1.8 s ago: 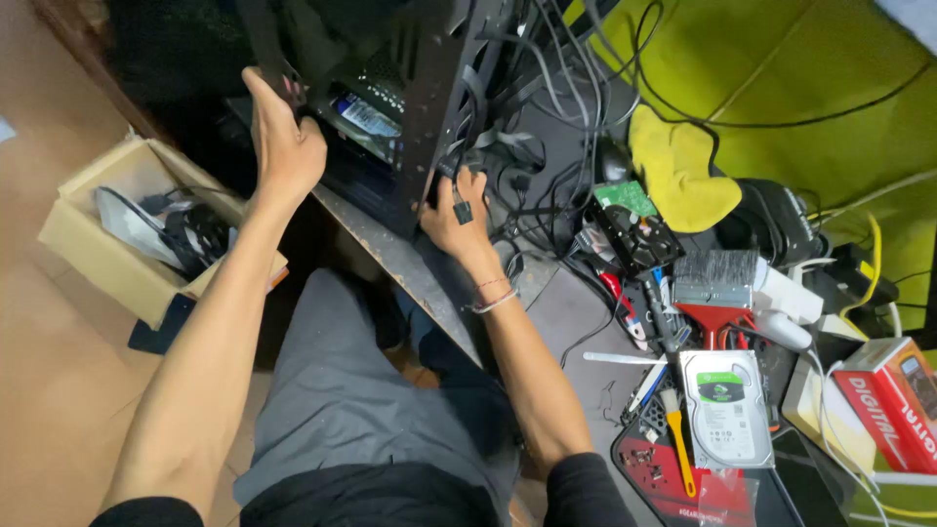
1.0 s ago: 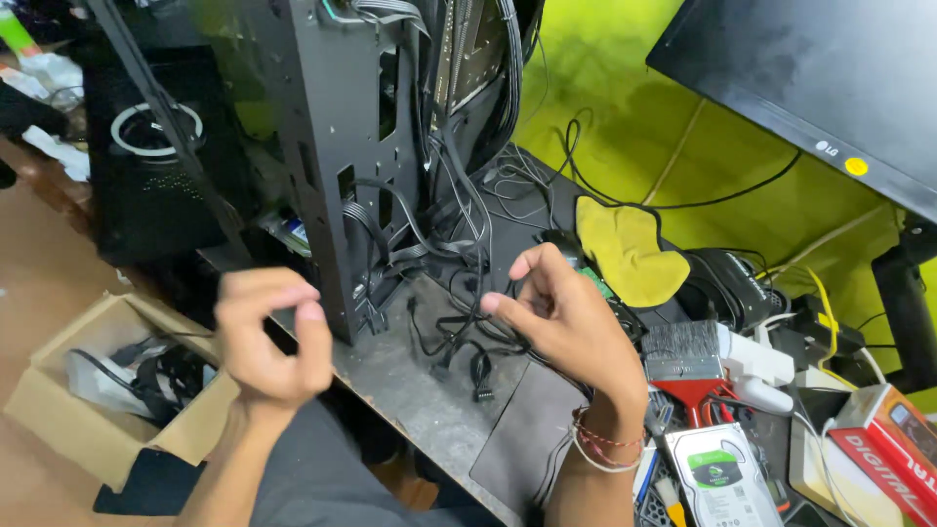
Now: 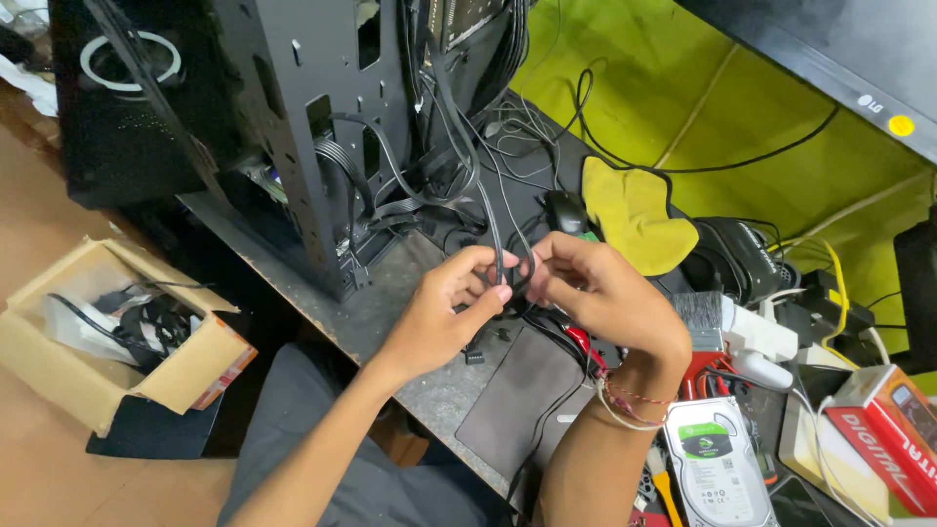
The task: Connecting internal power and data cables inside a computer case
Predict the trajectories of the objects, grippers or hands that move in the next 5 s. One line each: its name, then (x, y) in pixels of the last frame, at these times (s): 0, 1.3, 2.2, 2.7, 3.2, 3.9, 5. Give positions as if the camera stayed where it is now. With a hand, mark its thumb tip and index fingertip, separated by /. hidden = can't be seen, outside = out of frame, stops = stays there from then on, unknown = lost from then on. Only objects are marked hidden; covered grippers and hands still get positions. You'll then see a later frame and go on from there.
thin black cable bundle: (490, 220) (481, 256) (486, 240) (444, 242) (417, 240) (419, 237) (409, 235)
left hand: (507, 292)/(512, 262) (451, 361)/(479, 353) (452, 356)/(463, 309) (420, 308)/(435, 297) (370, 310)/(385, 298) (374, 306)/(389, 293) (361, 310)/(357, 303)
right hand: (538, 284)/(523, 284) (544, 256)/(533, 237) (477, 298)/(456, 293) (488, 247)/(455, 229) (459, 174)/(460, 162) (432, 174)/(436, 177) (393, 255)/(401, 212)

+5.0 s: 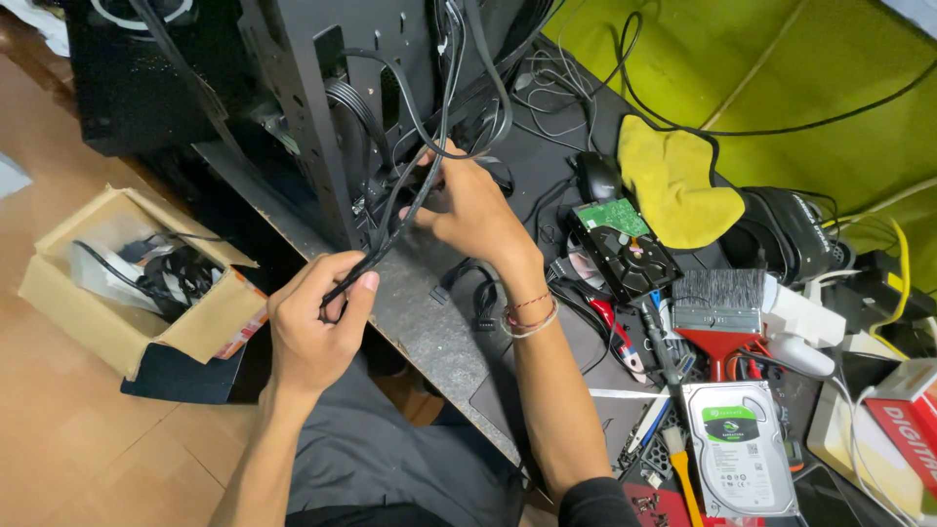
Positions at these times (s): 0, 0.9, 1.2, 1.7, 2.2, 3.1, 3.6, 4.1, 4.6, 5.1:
thin black cable bundle: (422, 193) (419, 196) (413, 194) (413, 195) (447, 216) (490, 232) (470, 192) (541, 184) (534, 197) (553, 194)
flat black SATA power cable: (369, 227) (369, 227) (369, 227) (369, 227) (414, 207) (425, 247) (390, 238) (341, 231) stops
black multi-connector power cable: (476, 271) (476, 271) (476, 271) (476, 271) (476, 271) (476, 271) (476, 271) (476, 271) (476, 271) (428, 314)
left hand: (370, 272)/(366, 265) (372, 271)/(374, 264) (364, 271)/(366, 267) (363, 275)/(365, 268) (412, 312)/(416, 288) (471, 313)/(467, 283) (452, 314)/(443, 257) (399, 286)/(383, 259) (376, 286)/(356, 271) (415, 296)/(407, 294)
right hand: (406, 215)/(416, 169) (411, 182)/(405, 193) (402, 190)/(396, 206) (409, 187)/(395, 147) (438, 253)/(431, 259) (448, 265)/(450, 266) (456, 230)/(441, 218) (506, 203)/(512, 223) (497, 218)/(500, 232) (512, 218)/(512, 215)

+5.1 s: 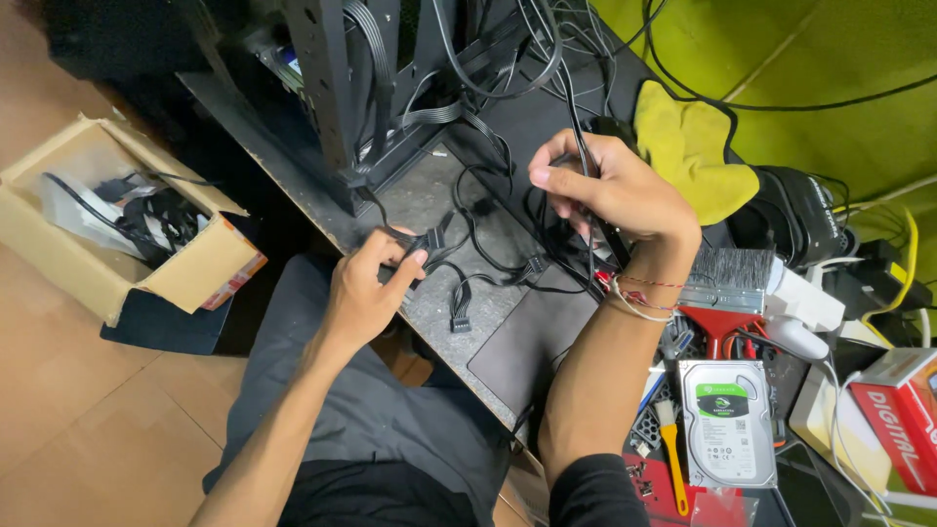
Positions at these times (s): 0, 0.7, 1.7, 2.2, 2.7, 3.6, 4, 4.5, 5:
thin black cable bundle: (583, 154) (583, 128) (539, 122) (594, 140) (601, 131) (605, 136) (627, 117) (618, 127) (705, 151)
flat black SATA power cable: (359, 176) (369, 185) (373, 181) (376, 182) (364, 172) (370, 194) (359, 194) (364, 185) (368, 183)
black multi-connector power cable: (457, 271) (450, 279) (461, 289) (466, 284) (452, 294) (473, 278) (480, 240) (469, 220) (450, 295)
left hand: (423, 255)/(415, 252) (432, 254)/(426, 223) (451, 256)/(438, 260) (463, 234)/(438, 208) (454, 217)/(446, 204) (436, 231)/(439, 211) (401, 236)/(390, 221) (413, 250)/(388, 214) (431, 254)/(400, 252)
right hand: (536, 177)/(535, 175) (551, 164)/(603, 125) (499, 169)/(503, 144) (553, 179)/(547, 143) (566, 150)/(558, 155) (571, 193)/(580, 189) (585, 137)/(595, 122) (565, 175)/(588, 127) (670, 162)/(690, 183)

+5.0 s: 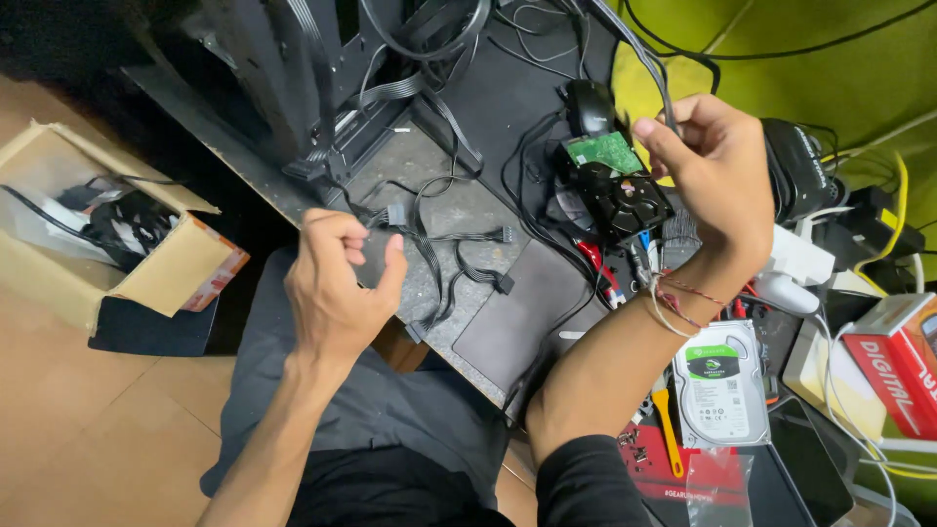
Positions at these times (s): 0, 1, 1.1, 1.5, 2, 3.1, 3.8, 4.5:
thin black cable bundle: (666, 105) (518, 97) stops
flat black SATA power cable: (310, 168) (286, 162) (304, 160) (351, 198) (399, 166) (356, 180) (354, 172) (342, 179)
thin black connector lead: (432, 187) (432, 187) (432, 187) hidden hidden (442, 180) (397, 204) (441, 170)
left hand: (394, 238)/(358, 239) (345, 203)/(299, 177) (341, 196)/(314, 185) (365, 241)/(346, 244) (390, 248)/(384, 205) (325, 254)/(333, 209) (363, 254)/(326, 184) (369, 269)/(335, 248)
right hand: (638, 121)/(660, 142) (513, 205)/(564, 188) (472, 243)/(511, 227) (370, 273)/(375, 240) (413, 222)/(422, 234) (449, 195)/(442, 185) (404, 236)/(398, 209) (450, 161)/(432, 152)

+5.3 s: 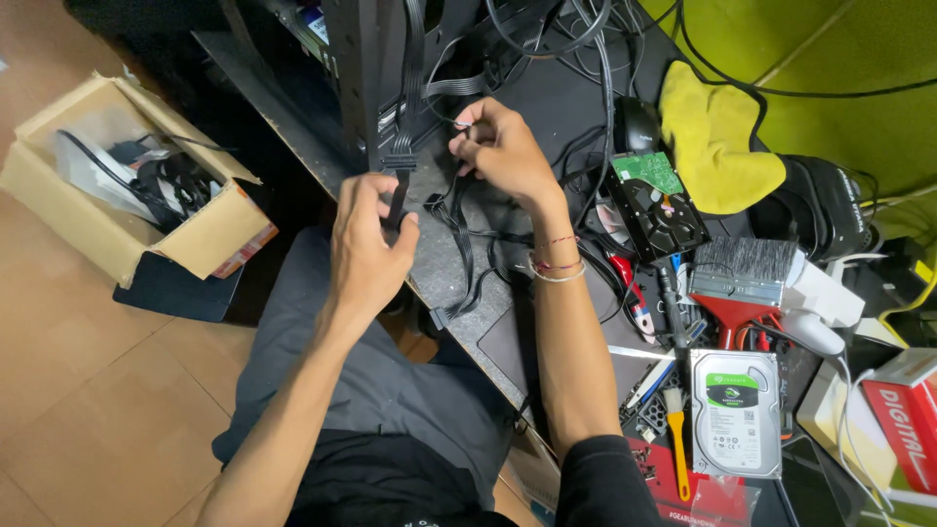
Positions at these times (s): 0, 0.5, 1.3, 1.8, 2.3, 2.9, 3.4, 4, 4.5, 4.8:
flat black SATA power cable: (400, 161) (452, 133) (403, 142) (387, 152) (394, 143) (388, 146) (363, 146) (380, 144) (373, 134) (399, 95)
thin black connector lead: (457, 127) (449, 139) (435, 160) (437, 158) (435, 175) (452, 122) (448, 119) (424, 146) (427, 154) (465, 117)
left hand: (408, 220)/(395, 195) (429, 156)/(442, 165) (446, 169)/(429, 118) (386, 177)/(374, 139) (407, 159)/(382, 131) (401, 162)/(386, 131) (362, 170)/(329, 113) (390, 163)/(333, 114) (388, 156)/(348, 121) (387, 171)/(350, 129)
right hand: (454, 143)/(461, 129) (450, 189)/(447, 162) (424, 176)/(413, 173) (437, 164)/(433, 169) (418, 222)/(412, 180) (429, 127)/(440, 110) (420, 128)/(433, 109) (398, 150)/(404, 131) (397, 161)/(399, 171) (463, 122)/(467, 126)

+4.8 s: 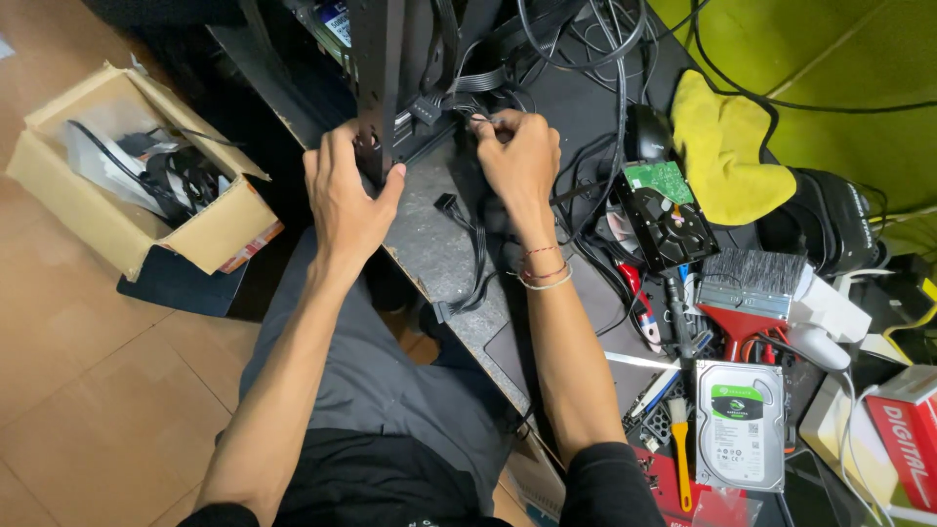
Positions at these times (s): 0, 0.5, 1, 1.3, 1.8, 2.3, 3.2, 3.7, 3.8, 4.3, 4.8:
flat black SATA power cable: (425, 110) (425, 110) (425, 110) (425, 110) (425, 110) (425, 110) outside outside outside (443, 129) (483, 123)
thin black connector lead: (480, 122) (465, 114) (471, 108) (468, 109) (463, 109) (463, 109) hidden hidden hidden hidden hidden
left hand: (401, 173)/(366, 131) (403, 171)/(361, 125) (404, 170)/(362, 124) (405, 169)/(361, 123) (406, 168)/(362, 123) (409, 171)/(354, 111) (419, 11)/outside (407, 10)/outside (406, 20)/outside (396, 73)/(375, 25) (392, 83)/(374, 31)
right hand: (478, 126)/(481, 130) (459, 118)/(456, 143) (462, 103)/(459, 111) (459, 105)/(452, 114) (453, 106)/(451, 101) (452, 155)/(469, 115) (448, 21)/outside (437, 38)/outside (439, 48)/(436, 16) (447, 60)/(442, 63) (468, 45)/(476, 67)

